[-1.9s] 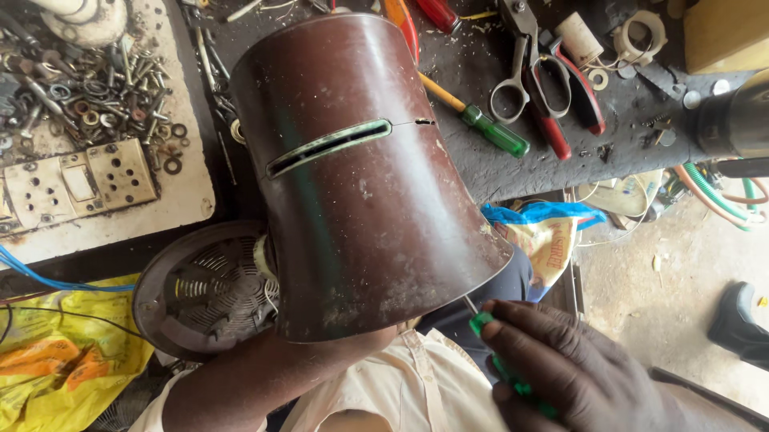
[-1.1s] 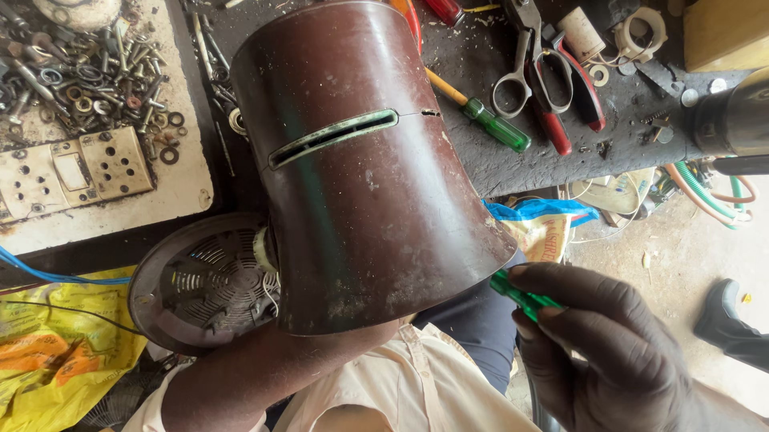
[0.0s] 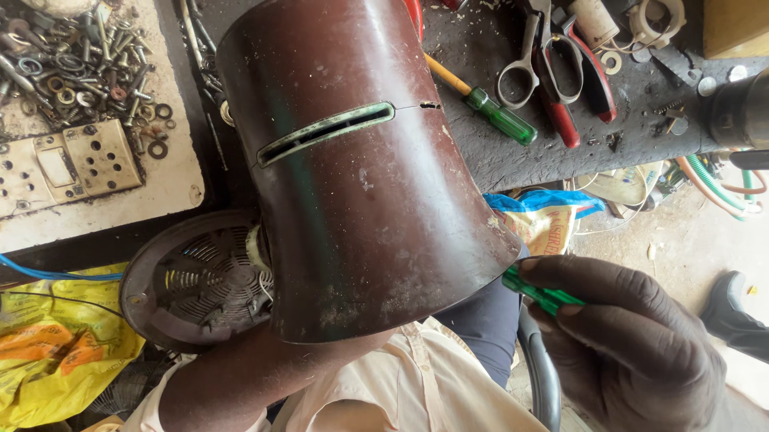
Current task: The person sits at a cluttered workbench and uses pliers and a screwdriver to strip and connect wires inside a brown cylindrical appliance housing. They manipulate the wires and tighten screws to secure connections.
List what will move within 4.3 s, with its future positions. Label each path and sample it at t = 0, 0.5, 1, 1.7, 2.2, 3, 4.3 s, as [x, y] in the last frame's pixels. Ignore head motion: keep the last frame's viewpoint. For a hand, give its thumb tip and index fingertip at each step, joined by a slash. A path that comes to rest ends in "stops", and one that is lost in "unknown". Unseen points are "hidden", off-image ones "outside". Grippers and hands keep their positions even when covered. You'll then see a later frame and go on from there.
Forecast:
brown cylindrical appliance housing: [357, 167] [354, 166] [348, 168] [345, 172] [336, 173] [346, 172] [347, 173]
small green-handled screwdriver: [521, 284] [516, 293] [517, 278] [520, 277] [508, 278] [500, 273] [490, 270]
left hand: [419, 283]/[424, 253] [418, 285]/[422, 253] [421, 292]/[428, 251] [417, 293]/[423, 252] [411, 296]/[410, 256] [402, 294]/[413, 267] [400, 293]/[407, 269]
right hand: [538, 315]/[561, 313] [519, 321]/[561, 318] [528, 312]/[559, 305] [539, 300]/[561, 300] [525, 299]/[541, 305] [502, 287]/[526, 291] [483, 267]/[490, 247]

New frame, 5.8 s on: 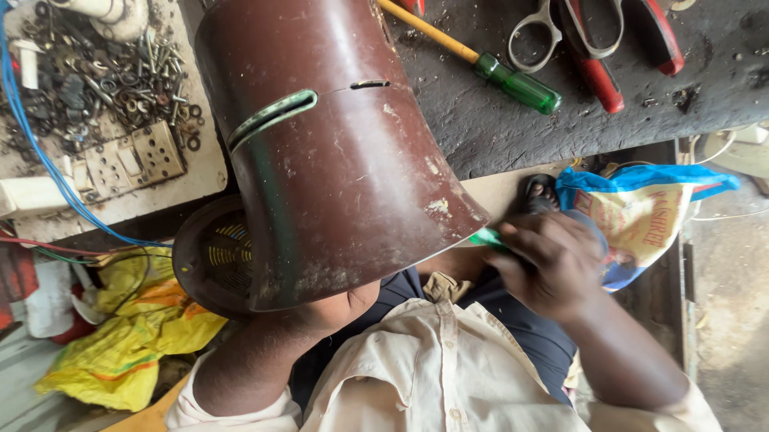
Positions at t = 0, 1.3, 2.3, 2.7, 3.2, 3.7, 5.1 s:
brown cylindrical appliance housing: [324, 143] [328, 143] [344, 141] [341, 142] [363, 139] [358, 138] [351, 142]
small green-handled screwdriver: [489, 239] [519, 245] [483, 254] [499, 245] [509, 244] stops
left hand: [381, 237]/[375, 198] [370, 240]/[367, 203] [368, 238]/[366, 195] [370, 243]/[370, 199] [422, 240]/[427, 211] [432, 231]/[426, 196] [400, 243]/[417, 217]
right hand: [487, 247]/[508, 227] [508, 244]/[507, 215] [459, 256]/[460, 232] [486, 256]/[481, 221] [502, 257]/[491, 217] [510, 267]/[490, 215] [518, 265]/[491, 222]

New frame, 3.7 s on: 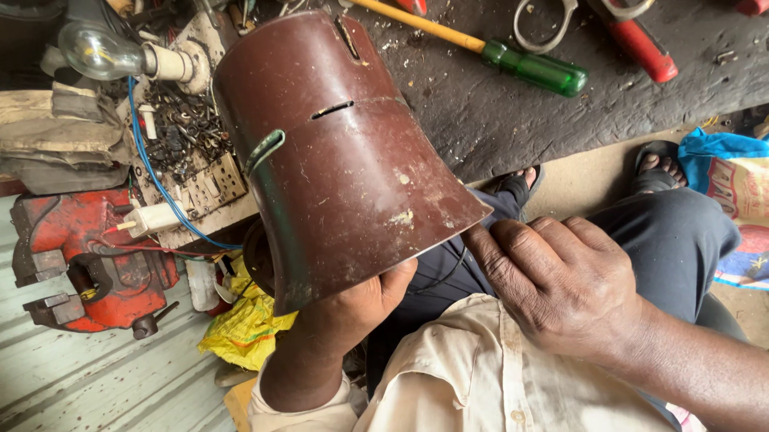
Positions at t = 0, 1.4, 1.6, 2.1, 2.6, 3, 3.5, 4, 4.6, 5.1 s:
brown cylindrical appliance housing: [333, 158] [329, 162] [327, 162] [323, 156] stops
small green-handled screwdriver: [495, 250] [490, 254] [491, 251] [495, 260] [494, 263] [490, 266] [488, 262] [494, 233] [508, 234] [495, 242]
left hand: [411, 241]/[401, 208] [381, 252]/[394, 227] [379, 250]/[389, 224] [375, 246]/[380, 218] [383, 242]/[383, 213] [382, 241]/[386, 215] [383, 246]/[383, 213] [373, 244]/[379, 217] [378, 241]/[378, 215] [372, 239]/[378, 217]
right hand: [501, 279]/[470, 226] [503, 278]/[463, 234] [489, 266]/[462, 230] [512, 300]/[460, 239] [506, 293]/[464, 234] [481, 283]/[443, 225] [482, 308]/[443, 250] [493, 269]/[451, 234] [500, 259]/[456, 234] [498, 275]/[442, 238]

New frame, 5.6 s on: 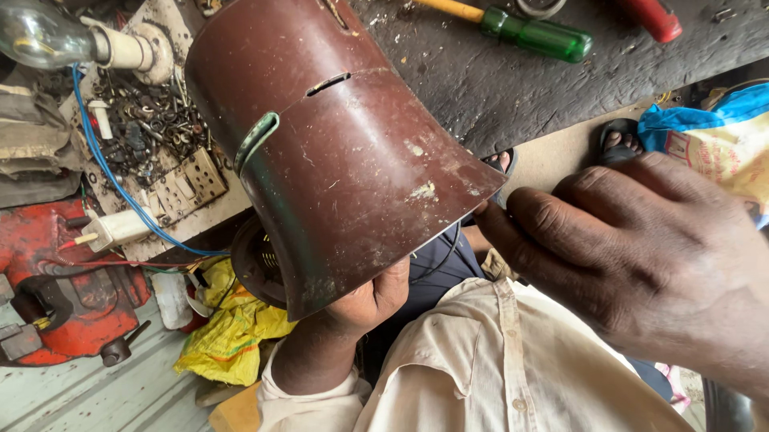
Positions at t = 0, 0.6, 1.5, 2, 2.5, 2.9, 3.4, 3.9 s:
brown cylindrical appliance housing: [324, 146] [325, 150] [317, 153] [323, 152] [331, 156] [405, 63] [447, 16] [458, 24]
small green-handled screwdriver: [531, 220] [524, 236] [527, 239] [537, 224] [606, 264] [626, 286] [626, 316] [619, 314]
left hand: [394, 237]/[390, 210] [404, 237]/[396, 203] [388, 234]/[376, 207] [386, 227]/[382, 208] [392, 244]/[391, 226] [477, 162]/[477, 134] [504, 101]/[509, 77] [506, 117]/[524, 85]
right hand: [540, 257]/[469, 221] [505, 249]/[458, 219] [503, 248]/[488, 217] [515, 253]/[491, 200] [595, 270]/[604, 251] [613, 289]/[629, 278] [612, 318]/[619, 301] [606, 320]/[611, 301]

